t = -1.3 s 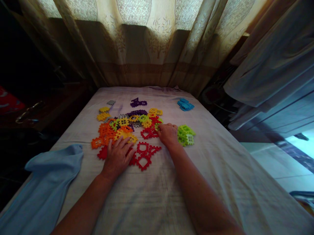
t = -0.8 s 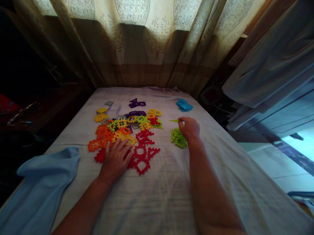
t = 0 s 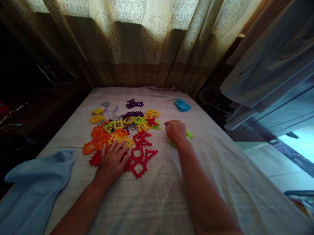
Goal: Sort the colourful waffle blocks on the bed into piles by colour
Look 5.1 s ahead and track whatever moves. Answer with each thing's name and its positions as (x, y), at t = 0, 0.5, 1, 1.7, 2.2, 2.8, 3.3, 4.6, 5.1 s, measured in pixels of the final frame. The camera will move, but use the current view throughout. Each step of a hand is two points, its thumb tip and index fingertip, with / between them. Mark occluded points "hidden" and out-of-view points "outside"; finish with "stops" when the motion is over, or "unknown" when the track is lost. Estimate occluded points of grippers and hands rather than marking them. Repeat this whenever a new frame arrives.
lime green waffle block: (156, 127) (154, 128) (172, 123) (172, 126) (171, 126) (171, 126) (171, 126) hidden hidden
lime green waffle block: (158, 122) (158, 122) (158, 122) (158, 122) (156, 123) (154, 123) (153, 124) (175, 128) hidden
right hand: (168, 126)/(165, 125) (157, 132)/(156, 131) (177, 126)/(174, 125) (178, 125)/(176, 125) (149, 131)/(149, 126) (154, 129)/(153, 121) (155, 128)/(155, 127) (173, 128)/(175, 126) (156, 125)/(157, 125)

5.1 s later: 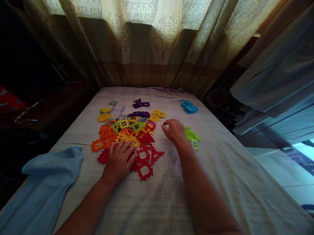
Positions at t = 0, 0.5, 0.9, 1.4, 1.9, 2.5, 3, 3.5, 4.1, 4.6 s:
lime green waffle block: (141, 125) (142, 123) (151, 119) (189, 124) (186, 130) hidden hidden hidden hidden hidden
lime green ring-shaped waffle block: hidden hidden (137, 128) (137, 128) (137, 128) (137, 128) (137, 128) (170, 124) hidden hidden
left hand: (135, 154)/(136, 148) (136, 154)/(137, 147) (135, 154)/(136, 148) (135, 154)/(136, 148) (135, 154)/(136, 148) (136, 154)/(136, 148) (136, 154)/(136, 148) (135, 154)/(137, 148) (130, 150)/(133, 146) (99, 140)/(111, 140)
right hand: (164, 126)/(163, 126) (145, 125)/(144, 125) (155, 120)/(154, 120) (193, 126)/(192, 125) (187, 124)/(185, 123) (141, 127)/(141, 123) (140, 128)/(139, 124) (173, 123)/(171, 119) (165, 127)/(163, 125) (120, 127)/(115, 122)

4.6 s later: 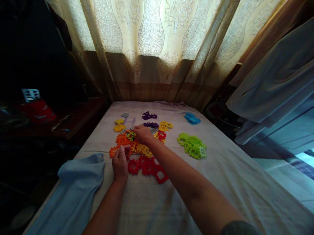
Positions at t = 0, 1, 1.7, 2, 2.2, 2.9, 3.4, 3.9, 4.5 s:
lime green waffle block: (131, 135) (196, 141) hidden hidden hidden hidden hidden hidden hidden
pile of lime green waffle blocks: (192, 146) (191, 144) (188, 134) (184, 128) (182, 124) (175, 115) (174, 115) stops
left hand: (122, 146)/(129, 147) (128, 145)/(132, 150) (130, 146)/(134, 150) (131, 146)/(134, 151) (130, 147)/(133, 152) (130, 149)/(132, 155) (131, 149)/(133, 155) (131, 149)/(133, 154) (131, 147)/(135, 153)
right hand: (136, 135)/(130, 131) (194, 141)/(197, 137) (178, 138)/(185, 130) (175, 130)/(181, 125) (174, 125)/(180, 121) (168, 115)/(173, 112) (177, 115)/(180, 113) (178, 116)/(181, 115) (143, 115)/(145, 112)

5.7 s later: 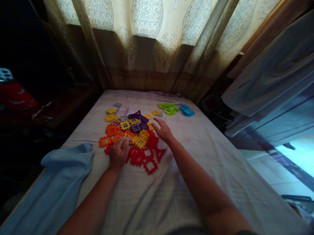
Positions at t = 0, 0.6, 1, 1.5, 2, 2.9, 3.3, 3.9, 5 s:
red triangular waffle block: (160, 153) (160, 153) (160, 153) (156, 156) (157, 158) (177, 141) (179, 141) (179, 141) hidden
red pentagon waffle block: (150, 166) (150, 166) (150, 166) (150, 166) (150, 166) (150, 166) (150, 166) (158, 157) (180, 141)
left hand: (127, 139)/(131, 142) (143, 160)/(143, 153) (145, 165)/(146, 158) (141, 164)/(142, 160) (140, 164)/(141, 162) (143, 168)/(143, 165) (146, 169)/(147, 165) (148, 169)/(151, 159) (141, 165)/(144, 157)
right hand: (149, 126)/(149, 120) (158, 142)/(159, 134) (175, 149)/(170, 145) (163, 156)/(156, 151) (162, 158)/(159, 154) (181, 144)/(181, 145) (173, 148)/(170, 148) (163, 154)/(162, 156) (185, 140)/(184, 141)

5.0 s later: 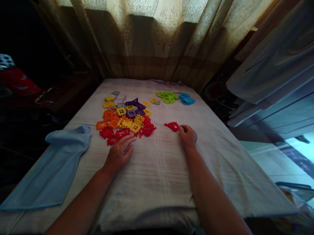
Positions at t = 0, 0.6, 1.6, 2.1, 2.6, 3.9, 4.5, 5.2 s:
red square frame waffle block: (149, 129) (149, 129) (160, 124) (176, 123) (174, 123) hidden hidden hidden
red waffle block: hidden hidden (145, 134) (145, 134) (145, 134) (173, 125) stops
left hand: (133, 145)/(136, 139) (132, 145)/(135, 140) (132, 145)/(135, 141) (132, 145)/(135, 141) (132, 144)/(135, 141) (132, 145)/(135, 141) (129, 143)/(133, 140) (124, 140)/(127, 137)
right hand: (179, 126)/(178, 127) (154, 131)/(153, 129) (164, 125)/(164, 126) (182, 125)/(182, 125) (174, 125)/(172, 125) (174, 123)/(175, 124) (164, 127)/(162, 127) (143, 140)/(144, 136)

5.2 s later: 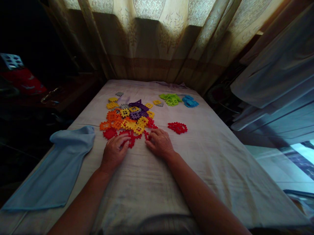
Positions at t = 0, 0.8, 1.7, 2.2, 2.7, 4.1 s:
red waffle block: (147, 135) (181, 125) (182, 127) (183, 128) (183, 128) hidden
red triangular waffle block: (154, 127) (154, 127) (154, 127) (154, 127) (152, 128) (180, 122)
left hand: (128, 141)/(131, 138) (129, 142)/(132, 139) (119, 138)/(122, 135) (122, 139)/(125, 136) (124, 140)/(127, 137) (125, 141)/(127, 138)
right hand: (146, 142)/(148, 138) (176, 128)/(181, 123) (181, 129)/(185, 125) (156, 135)/(154, 129) (152, 133)/(151, 129) (168, 128)/(166, 125)

